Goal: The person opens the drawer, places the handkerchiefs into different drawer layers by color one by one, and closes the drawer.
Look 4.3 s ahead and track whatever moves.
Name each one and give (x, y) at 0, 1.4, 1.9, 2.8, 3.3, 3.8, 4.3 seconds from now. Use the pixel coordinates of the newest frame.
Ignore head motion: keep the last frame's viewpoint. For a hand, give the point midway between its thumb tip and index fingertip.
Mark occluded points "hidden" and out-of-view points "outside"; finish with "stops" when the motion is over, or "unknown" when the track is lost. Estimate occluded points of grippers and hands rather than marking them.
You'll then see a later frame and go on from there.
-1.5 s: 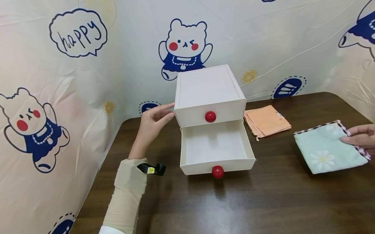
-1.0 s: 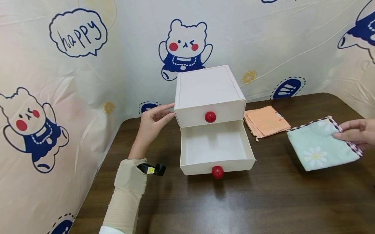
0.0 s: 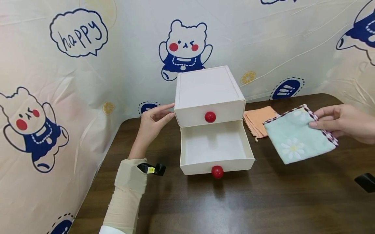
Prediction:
mint green daisy handkerchief: (299, 135) (271, 132) (268, 129) (257, 125) (245, 125) (237, 130) (228, 133)
right hand: (304, 124) (276, 119) (271, 116) (256, 112) (245, 112) (236, 116) (226, 119)

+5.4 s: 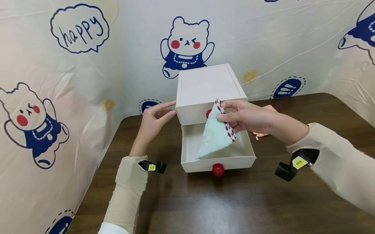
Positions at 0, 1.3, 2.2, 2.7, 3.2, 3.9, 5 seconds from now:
mint green daisy handkerchief: (216, 132) (205, 134) (218, 141) (221, 142) stops
right hand: (211, 117) (210, 123) (221, 134) (225, 130) (231, 129) (237, 129) (252, 135)

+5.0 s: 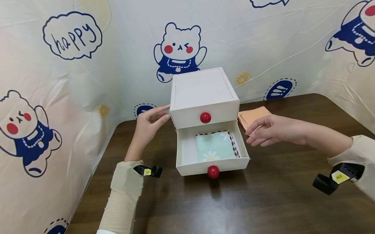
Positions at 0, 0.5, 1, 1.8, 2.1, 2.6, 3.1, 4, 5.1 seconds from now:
white drawer with red knob: (212, 157) (212, 157) (212, 157) (212, 157) (212, 157) (212, 157) (212, 156) (211, 152) (209, 143)
right hand: (245, 136) (247, 142) (247, 153) (247, 173) (241, 183) (226, 193) (210, 184) (207, 176) (206, 163)

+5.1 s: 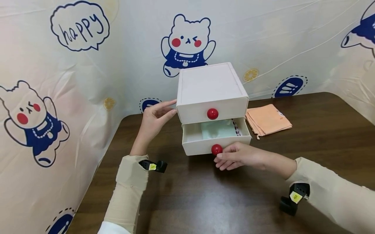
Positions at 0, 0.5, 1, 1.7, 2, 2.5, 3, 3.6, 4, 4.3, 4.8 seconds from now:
white drawer with red knob: (216, 140) (215, 137) (215, 134) (214, 132) (214, 130) stops
right hand: (212, 161) (211, 154) (211, 150) (210, 145) (210, 143) (210, 140) (210, 139) (213, 142) (215, 146) stops

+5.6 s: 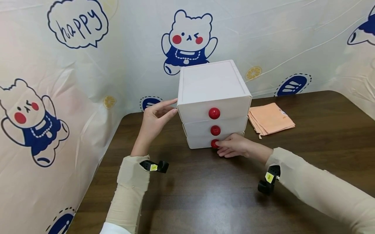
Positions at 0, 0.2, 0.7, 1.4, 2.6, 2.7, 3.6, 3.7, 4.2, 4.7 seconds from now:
white drawer with red knob: (214, 141) (215, 141) (215, 141) (215, 142) (216, 146) (217, 146) (217, 149) (217, 150) (218, 152) (219, 154)
right hand: (212, 147) (211, 147) (211, 147) (212, 149) (214, 155) (214, 156) (215, 161) (215, 162) (216, 166) (216, 170)

